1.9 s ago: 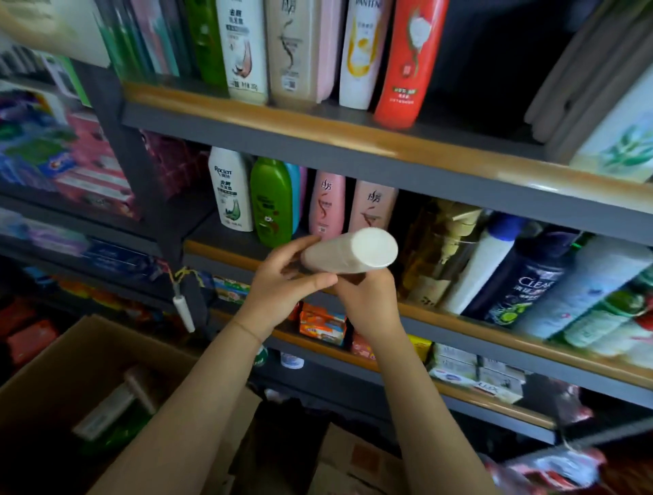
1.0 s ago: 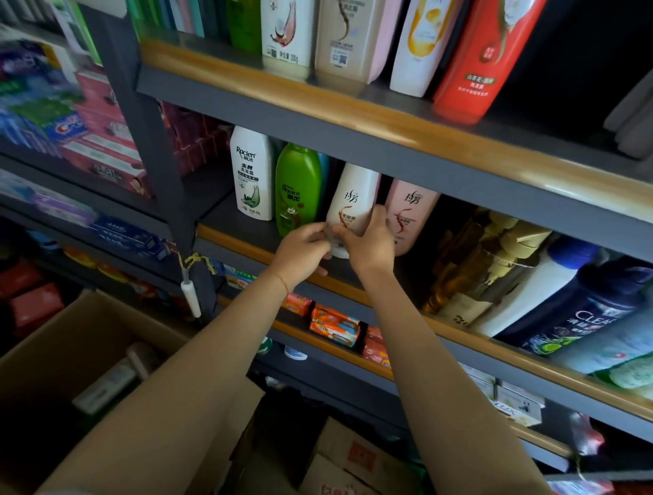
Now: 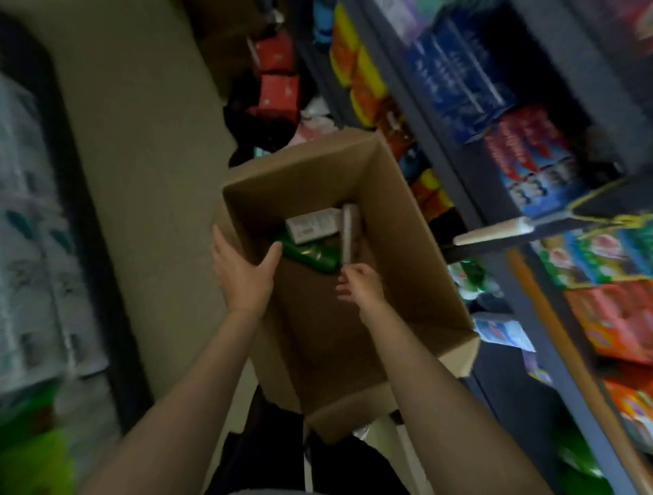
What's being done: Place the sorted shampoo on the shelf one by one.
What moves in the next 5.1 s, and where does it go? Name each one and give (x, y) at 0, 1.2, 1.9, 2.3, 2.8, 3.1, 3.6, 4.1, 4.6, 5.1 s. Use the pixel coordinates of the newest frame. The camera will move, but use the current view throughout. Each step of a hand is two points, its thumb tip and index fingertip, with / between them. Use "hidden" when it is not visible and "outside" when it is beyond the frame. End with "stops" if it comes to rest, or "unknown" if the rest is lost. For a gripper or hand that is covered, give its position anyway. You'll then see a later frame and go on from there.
beige Lafang shampoo bottle: (350, 235) (343, 258) outside outside hidden outside outside outside outside outside
left hand: (279, 242)/(215, 228) (344, 225)/(328, 212) outside unknown
right hand: (343, 268)/(340, 271) (325, 271)/(340, 248) unknown

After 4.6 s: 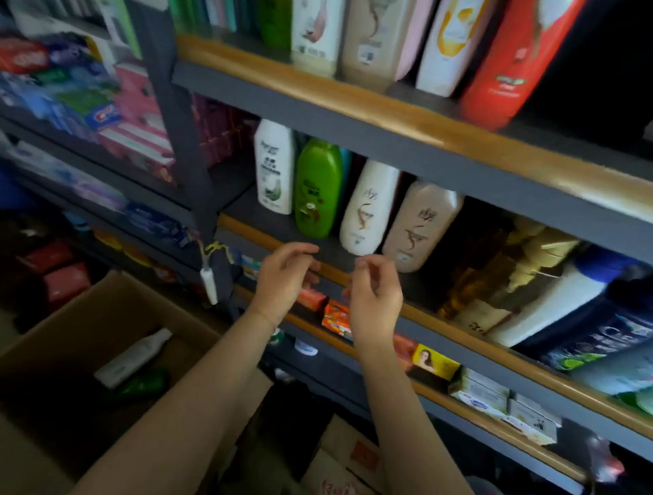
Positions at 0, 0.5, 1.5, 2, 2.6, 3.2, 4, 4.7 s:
white Rocien shampoo bottle: (133, 358) (133, 358) (130, 359) (96, 320) (216, 243) (279, 207) (275, 174) (283, 183)
left hand: (306, 257)/(319, 252) (56, 382)/(52, 376) (71, 336)/(30, 336) (107, 312)/(84, 306) (202, 225)/(224, 235) (259, 219)/(258, 200) (243, 164)/(251, 172) (153, 236)/(168, 234)
right hand: (363, 265)/(358, 261) (132, 351)/(127, 360) (121, 351)/(125, 358) (125, 294)/(97, 307) (192, 297)/(203, 264) (257, 236)/(277, 212) (255, 200)/(274, 192) (208, 228)/(206, 239)

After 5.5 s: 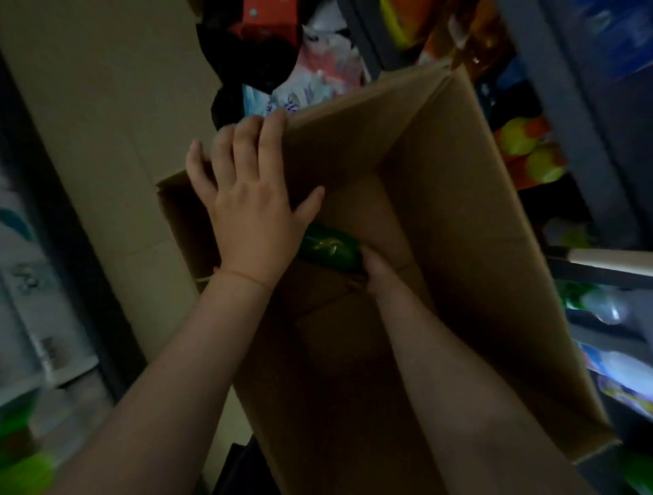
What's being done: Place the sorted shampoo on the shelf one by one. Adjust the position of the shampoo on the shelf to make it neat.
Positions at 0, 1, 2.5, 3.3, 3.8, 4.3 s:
dark green shampoo bottle: (329, 249) outside hidden hidden hidden hidden
left hand: (317, 187)/(270, 117) (637, 418)/(539, 329) unknown
right hand: (355, 244)/(347, 249) outside/(630, 410) unknown

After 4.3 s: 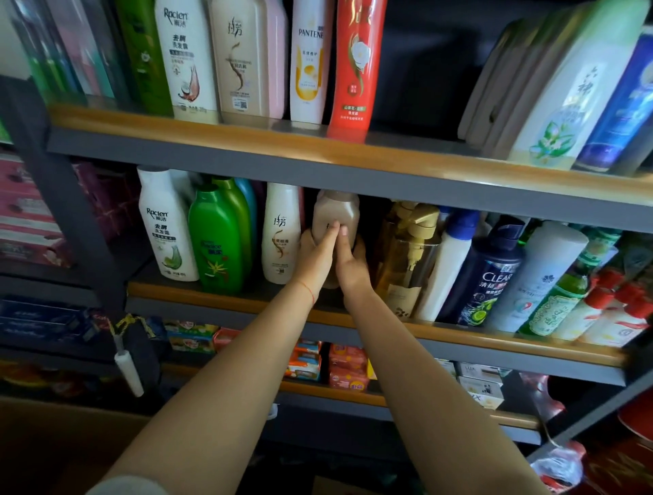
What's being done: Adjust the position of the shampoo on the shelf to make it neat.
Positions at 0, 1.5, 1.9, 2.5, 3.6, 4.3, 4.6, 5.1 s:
beige Lafang shampoo bottle: (334, 235) (340, 247) (342, 246) (348, 247) (356, 253) (359, 253) stops
pale pink Lafang shampoo bottle: hidden (323, 212) (327, 212) (335, 216) (342, 218) stops
left hand: (335, 220)/(322, 226) (342, 234)/(329, 231) (344, 237)/(330, 230) (351, 243)/(338, 237) (374, 273)/(354, 243) (377, 260)/(354, 237) (350, 244)/(333, 233) (278, 223)/(264, 230)
right hand: (343, 227)/(358, 232) (354, 245)/(357, 242) (356, 246)/(360, 244) (359, 258)/(360, 255) (360, 305)/(360, 292) (357, 306)/(362, 291) (356, 297)/(353, 282) (299, 229)/(316, 235)

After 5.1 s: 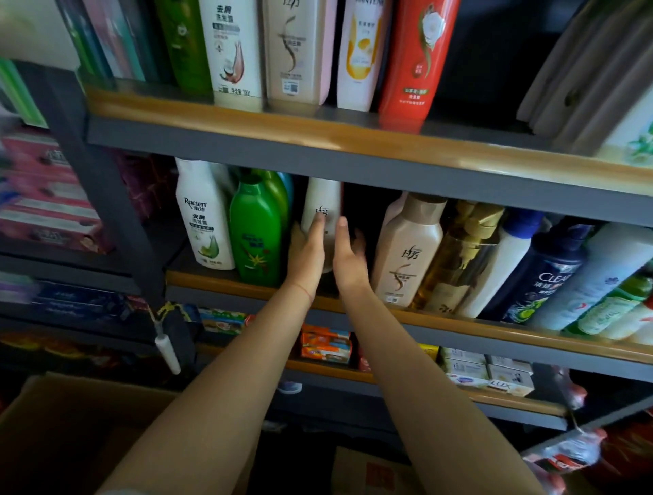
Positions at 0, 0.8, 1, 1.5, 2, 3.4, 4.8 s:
slim white Lafang shampoo bottle: (320, 220) (334, 235) (336, 237) (348, 239) stops
dark green shampoo bottle: (256, 232) (256, 232) (256, 232) (256, 232) (256, 232) (281, 230) (302, 235)
lime green shampoo bottle: (276, 198) (276, 198) (276, 198) (276, 198) (276, 198) (299, 193) (314, 195)
left hand: (318, 214)/(300, 218) (340, 219)/(333, 217) (344, 228)/(334, 220) (351, 226)/(347, 223) (357, 226)/(350, 224) (273, 215)/(278, 211) (317, 248)/(309, 215)
right hand: (340, 221)/(354, 224) (343, 228)/(349, 227) (347, 235)/(347, 233) (354, 288)/(371, 258) (353, 290)/(358, 268) (288, 233)/(307, 223) (303, 293)/(313, 261)

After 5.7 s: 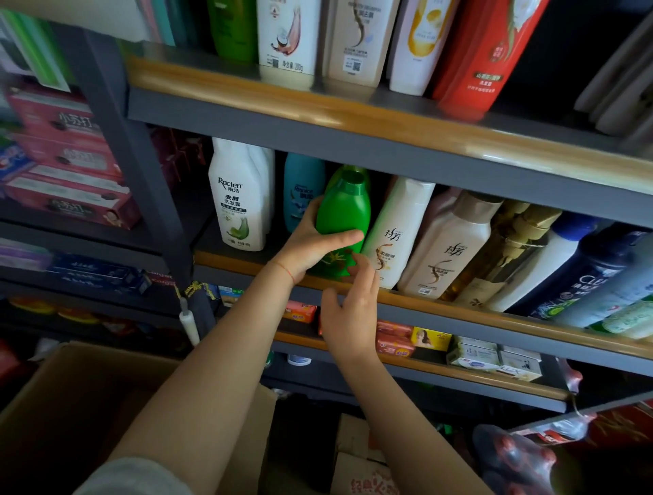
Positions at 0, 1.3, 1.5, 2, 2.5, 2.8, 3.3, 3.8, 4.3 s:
white Rocien shampoo bottle: (236, 196) (237, 197) (235, 198) (230, 201) (227, 201) (231, 201) (216, 196) (204, 196) (204, 196)
white Rocien shampoo bottle: (263, 184) (249, 161) (252, 162) (248, 166) (246, 165) (247, 163) (233, 162) (223, 167) (223, 167)
lime green shampoo bottle: (349, 180) (332, 185) stops
left hand: (361, 237)/(341, 201) (220, 160)/(234, 159) (226, 167)/(233, 164) (214, 177)/(224, 172) (218, 212)/(215, 191) (222, 255)/(205, 222) (223, 258)/(199, 222) (223, 257)/(224, 239) (281, 180)/(276, 180)
right hand: (335, 288)/(349, 254) (216, 179)/(256, 166) (214, 180)/(251, 166) (208, 193)/(258, 179) (206, 198)/(263, 179) (213, 198)/(262, 179) (190, 187)/(248, 174) (197, 185)/(252, 172) (278, 182)/(318, 185)

